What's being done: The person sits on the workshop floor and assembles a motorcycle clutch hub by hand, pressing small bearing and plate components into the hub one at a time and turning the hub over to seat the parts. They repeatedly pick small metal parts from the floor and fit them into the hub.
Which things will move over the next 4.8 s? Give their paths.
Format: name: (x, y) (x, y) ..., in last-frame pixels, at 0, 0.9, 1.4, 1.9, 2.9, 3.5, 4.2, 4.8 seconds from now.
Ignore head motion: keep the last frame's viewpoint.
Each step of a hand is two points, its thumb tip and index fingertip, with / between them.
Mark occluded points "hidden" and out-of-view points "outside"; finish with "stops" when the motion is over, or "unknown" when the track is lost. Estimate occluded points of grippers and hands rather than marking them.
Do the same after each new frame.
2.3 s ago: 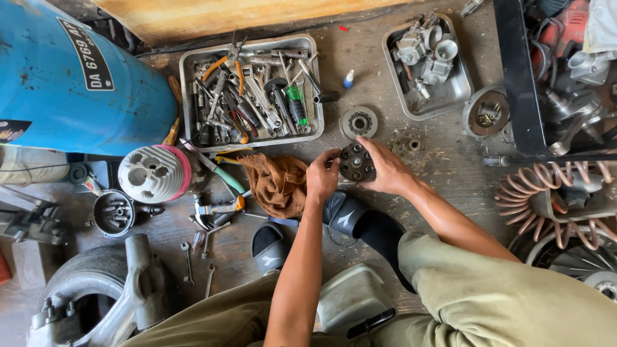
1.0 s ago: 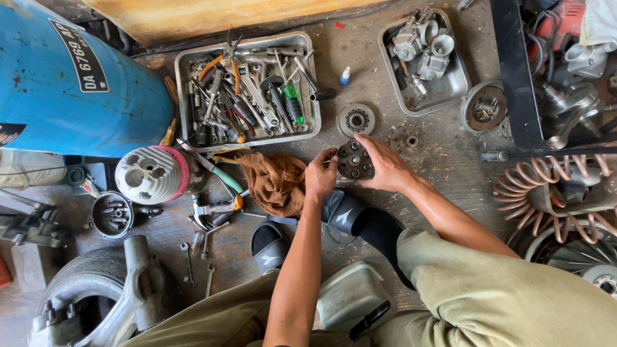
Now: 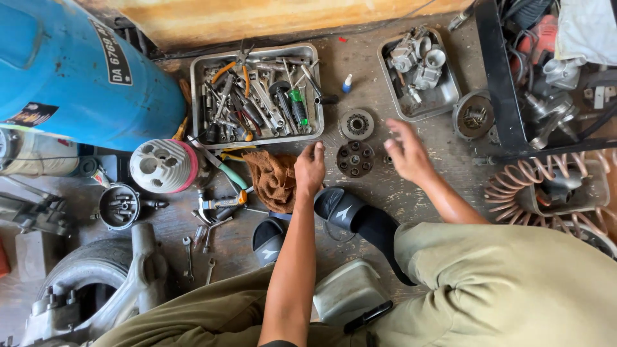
perforated metal clutch plate with center sleeve: hidden (401, 145) (402, 138) (385, 135) (349, 159) stops
left hand: (319, 146)/(321, 145) (312, 139)/(316, 136) (313, 136)/(317, 133) (311, 128)/(316, 122) (318, 152)/(320, 152) (330, 158)/(330, 160) (338, 161)/(333, 161) (340, 162)/(334, 162)
right hand: (388, 141)/(388, 119) (404, 151)/(404, 139) (405, 146)/(403, 130) (391, 133)/(382, 115) (358, 161)/(354, 150) (357, 165)/(356, 155) stops

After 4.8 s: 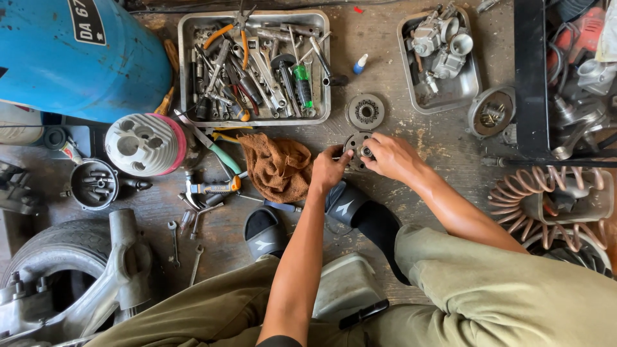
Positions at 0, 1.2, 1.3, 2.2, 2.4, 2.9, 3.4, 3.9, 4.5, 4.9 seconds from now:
left hand: (351, 152)/(343, 150) (354, 142)/(342, 145) (355, 134)/(346, 139) (351, 119)/(353, 137) (352, 119)/(355, 138) (347, 118)/(351, 135) (347, 120)/(348, 135) (349, 119)/(351, 135) (347, 120)/(349, 136) (354, 154)/(346, 159)
right hand: (368, 159)/(367, 146) (375, 142)/(383, 134) (370, 143)/(377, 140) (368, 139)/(369, 137) (367, 125)/(369, 134) (368, 114)/(375, 129) (365, 118)/(374, 131) (365, 122)/(374, 134) (364, 142)/(368, 148) (365, 143)/(368, 151)

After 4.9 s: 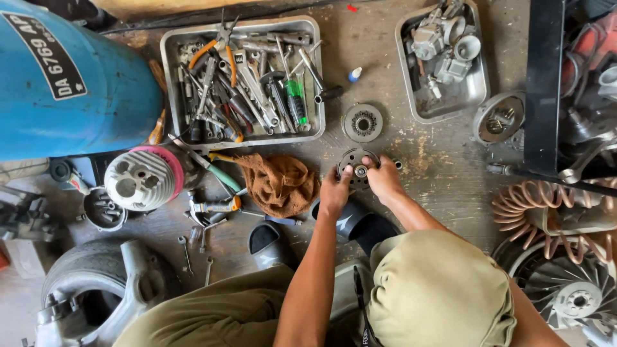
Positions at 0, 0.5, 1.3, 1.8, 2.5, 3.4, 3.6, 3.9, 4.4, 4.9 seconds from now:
perforated metal clutch plate with center sleeve: (360, 169) (355, 167) (356, 176) (351, 177) (348, 180) (348, 181) (348, 179) stops
left hand: (350, 169)/(343, 170) (346, 161)/(346, 162) (345, 172)/(347, 172) (341, 169)/(338, 171) (335, 167)/(330, 171) (353, 201)/(350, 169) (356, 193)/(350, 169) (358, 190)/(353, 169) (360, 186)/(356, 163) (362, 188)/(361, 147)
right hand: (362, 156)/(365, 162) (359, 158)/(363, 160) (361, 166)/(365, 167) (354, 166)/(357, 170) (348, 174)/(355, 167) (351, 171)/(356, 167) (354, 169)/(356, 167) (353, 169)/(355, 168) (351, 169)/(351, 167) (360, 167)/(359, 162)

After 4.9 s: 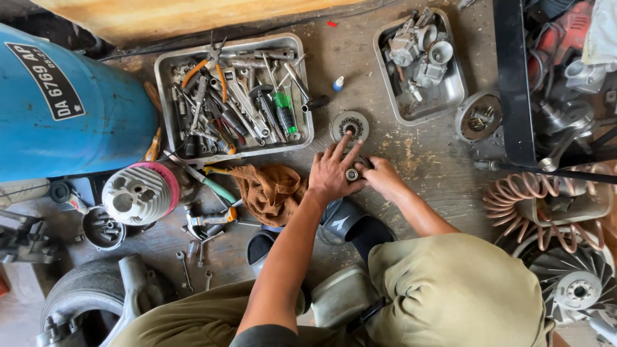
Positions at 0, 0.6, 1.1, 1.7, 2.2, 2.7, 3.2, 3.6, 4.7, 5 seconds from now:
left hand: (365, 183)/(360, 142) (366, 186)/(353, 141) (351, 192)/(359, 142) (352, 194)/(358, 141) (345, 177)/(327, 143) (343, 156)/(341, 158) (343, 158)/(343, 161) (345, 155)/(340, 162) (347, 158)/(339, 170) (346, 156)/(338, 167)

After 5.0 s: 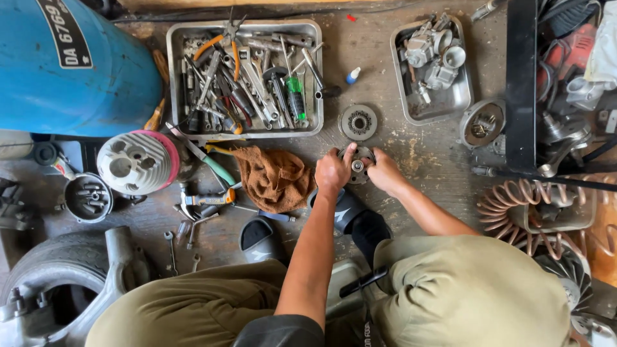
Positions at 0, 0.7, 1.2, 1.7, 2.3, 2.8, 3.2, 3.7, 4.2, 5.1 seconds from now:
left hand: (352, 144)/(341, 156) (351, 153)/(339, 163) (353, 156)/(341, 163) (356, 157)/(345, 163) (359, 156)/(351, 156) (364, 156)/(354, 154) stops
right hand: (361, 159)/(363, 156) (359, 173)/(367, 159) (363, 175)/(366, 163) (362, 171)/(368, 169) (367, 166)/(370, 165) (365, 165)/(369, 161) (372, 166)/(374, 159) (370, 157)/(376, 160) stops

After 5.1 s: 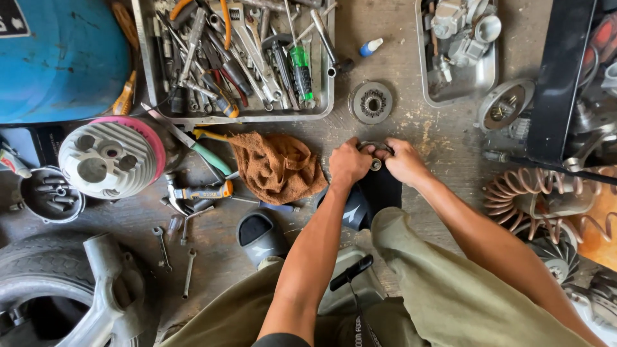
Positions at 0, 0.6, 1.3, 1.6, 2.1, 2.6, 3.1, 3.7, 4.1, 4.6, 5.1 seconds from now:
perforated metal clutch plate with center sleeve: (374, 159) (374, 159) (375, 157) (375, 156) (374, 157) (373, 156) (371, 156) (367, 155) (366, 160) (367, 152) (365, 148)
left hand: (371, 150)/(361, 148) (371, 149)/(361, 149) (371, 147)/(362, 147) (371, 146)/(359, 146) (369, 145)/(358, 144) (368, 145)/(358, 147) (366, 148)/(355, 146) (355, 151)/(348, 151) (365, 153)/(353, 142) (363, 146)/(353, 139) (360, 141)/(346, 142)
right hand: (375, 152)/(380, 154) (375, 154)/(379, 153) (375, 151)/(379, 151) (376, 149)/(381, 151) (374, 150)/(380, 152) (374, 149)/(379, 148) (370, 151)/(376, 152) (370, 156)/(373, 156) (369, 159)/(376, 148) (369, 149)/(372, 147) (367, 142)/(370, 142)

